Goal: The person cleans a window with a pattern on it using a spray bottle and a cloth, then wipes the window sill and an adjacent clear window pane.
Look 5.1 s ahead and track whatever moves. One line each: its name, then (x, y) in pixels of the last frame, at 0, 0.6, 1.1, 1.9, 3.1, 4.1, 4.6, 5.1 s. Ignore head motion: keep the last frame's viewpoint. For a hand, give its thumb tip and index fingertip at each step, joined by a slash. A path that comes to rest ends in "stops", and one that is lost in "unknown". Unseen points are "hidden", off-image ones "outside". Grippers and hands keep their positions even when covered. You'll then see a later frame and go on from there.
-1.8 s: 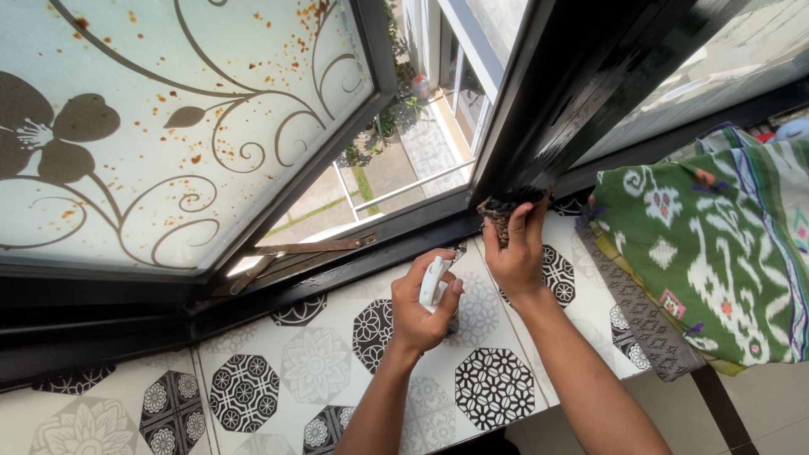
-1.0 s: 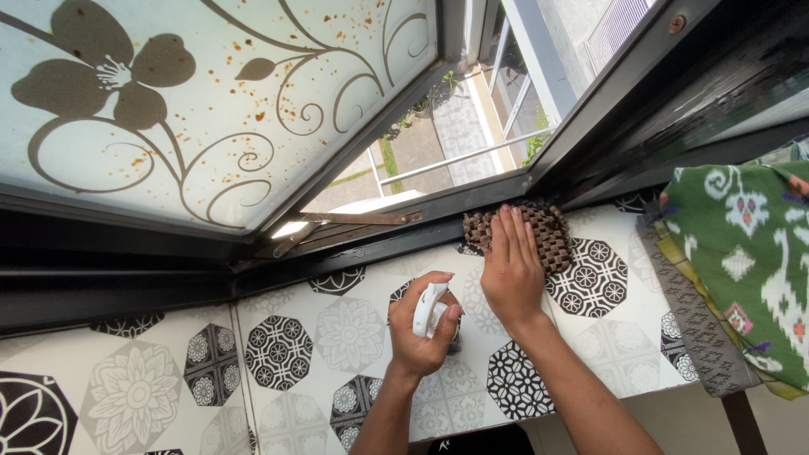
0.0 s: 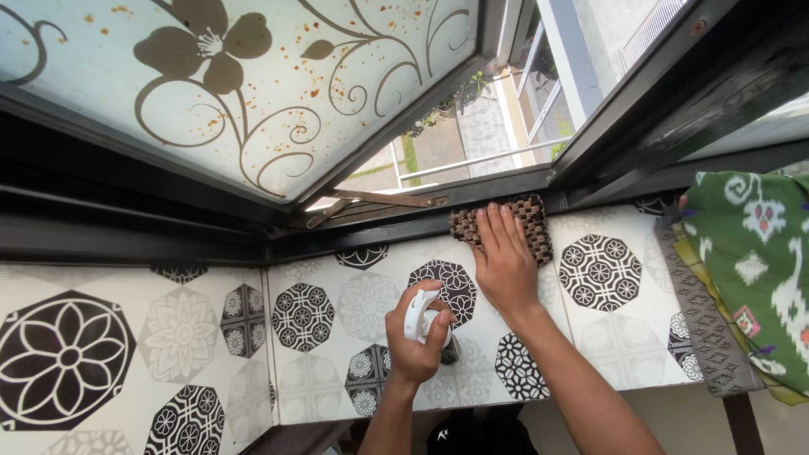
spray bottle with white trigger: (426, 322) (367, 347) (405, 346) (459, 339) (479, 356) outside hidden hidden
brown chenille cleaning cloth: (502, 227) (382, 245) (527, 239) (516, 279) (607, 263) outside outside hidden
left hand: (445, 310)/(439, 282) (376, 330)/(371, 305) (419, 331)/(414, 304) (476, 326)/(470, 301) (497, 343)/(492, 315) outside unknown
right hand: (472, 243)/(481, 211) (372, 276)/(355, 237) (515, 262)/(513, 226) (482, 316)/(492, 268) (558, 275)/(583, 238) outside outside unknown

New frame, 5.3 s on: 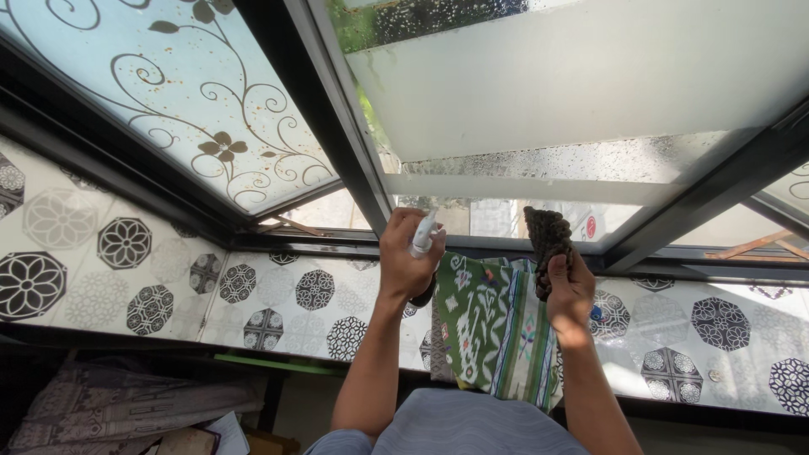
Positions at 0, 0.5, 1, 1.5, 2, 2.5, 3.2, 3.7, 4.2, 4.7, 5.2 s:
spray bottle with white trigger: (422, 246) (408, 249) (386, 230) (373, 223) (374, 219) (375, 217) (356, 210) (355, 208) (383, 204) (411, 211) (410, 208)
brown chenille cleaning cloth: (550, 245) (527, 253) (504, 254) (489, 253) (535, 163) (499, 109) (470, 131) (418, 99) (525, 60) (472, 134) (499, 84)
left hand: (441, 233)/(431, 228) (435, 235)/(419, 236) (415, 225)/(402, 210) (397, 226)/(393, 204) (399, 212)/(393, 205) (401, 208)/(388, 211) (378, 199)/(379, 186) (377, 200)/(380, 184) (403, 197)/(406, 180) (429, 197)/(428, 182) (431, 195)/(430, 180)
right hand: (560, 253)/(545, 258) (538, 259)/(526, 259) (515, 264)/(503, 256) (497, 263)/(487, 265) (513, 190)/(552, 143) (467, 150)/(493, 99) (427, 152)/(442, 119) (375, 130)/(378, 94) (460, 87)/(504, 37) (433, 153)/(436, 124) (439, 109)/(459, 66)

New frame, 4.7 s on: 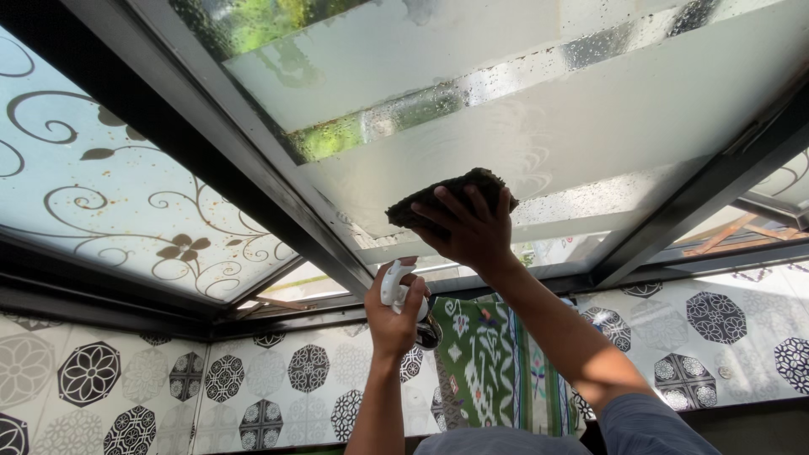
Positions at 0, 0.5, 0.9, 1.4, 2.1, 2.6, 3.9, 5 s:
spray bottle with white trigger: (403, 296) (402, 295) (391, 297) (384, 299) (361, 295) (364, 295) (393, 287) (396, 294)
brown chenille cleaning cloth: (451, 202) (473, 158) (453, 198) (434, 155) (478, 130) (424, 201) (557, 147) (564, 148)
left hand: (420, 279)/(415, 260) (423, 279)/(417, 259) (411, 283)/(406, 262) (406, 285)/(403, 263) (382, 280)/(380, 258) (385, 282)/(384, 262) (416, 281)/(411, 264) (420, 285)/(412, 276)
right hand: (414, 224)/(413, 200) (415, 186)/(431, 147) (413, 221)/(419, 191) (379, 187)/(391, 146) (423, 157)/(451, 107) (387, 224)/(388, 196) (515, 169)/(557, 120) (524, 163)/(577, 116)

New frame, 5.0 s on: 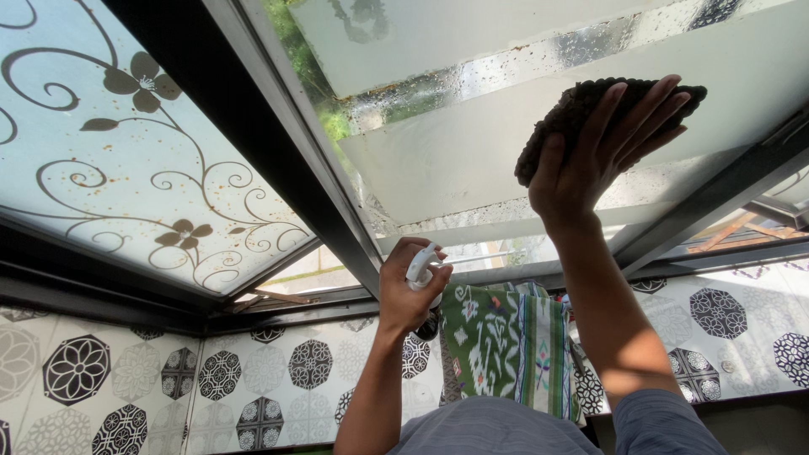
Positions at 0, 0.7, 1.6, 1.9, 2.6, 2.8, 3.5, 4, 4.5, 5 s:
spray bottle with white trigger: (423, 278) (384, 289) (393, 291) (394, 291) (431, 284) (437, 279) (460, 287) (449, 327) (398, 382) (259, 354)
brown chenille cleaning cloth: (600, 124) (488, 160) (476, 170) (416, 154) (582, 93) (520, 139) (694, 74) (468, 154) (398, 200) (320, 267)
left hand: (448, 268)/(438, 260) (401, 271)/(397, 253) (409, 274)/(404, 257) (410, 274)/(404, 253) (453, 272)/(448, 250) (461, 270)/(457, 247) (486, 279)/(482, 257) (467, 313)/(455, 292) (417, 365)/(406, 340) (275, 347)/(276, 325)
right hand: (558, 141)/(616, 90) (442, 184)/(455, 144) (417, 198)/(440, 159) (359, 188)/(367, 146) (490, 122)/(561, 59) (450, 178)/(475, 132) (603, 102)/(705, 34) (426, 181)/(421, 157) (374, 235)/(364, 206) (308, 279)/(315, 251)

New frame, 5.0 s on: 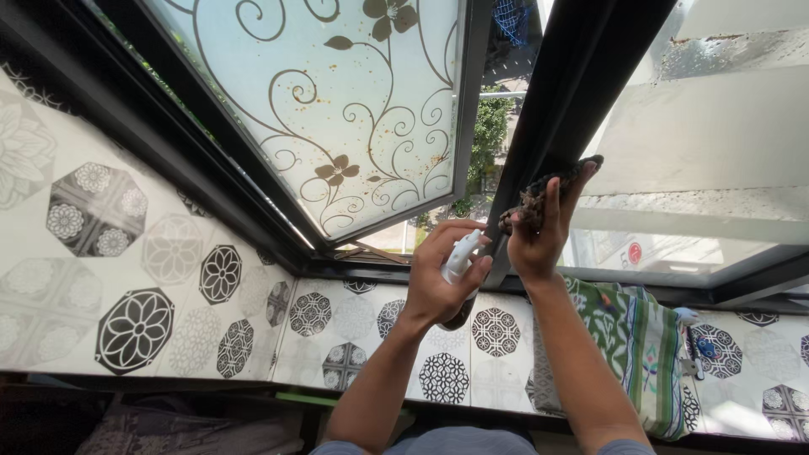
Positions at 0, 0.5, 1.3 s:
spray bottle with white trigger: (461, 267) (457, 208) (450, 178)
brown chenille cleaning cloth: (544, 198) (523, 193) (502, 191)
left hand: (487, 263)/(483, 244) (486, 214)/(481, 196) (469, 192)/(471, 173)
right hand: (514, 211)/(553, 178) (500, 204)/(534, 175) (484, 206)/(525, 180)

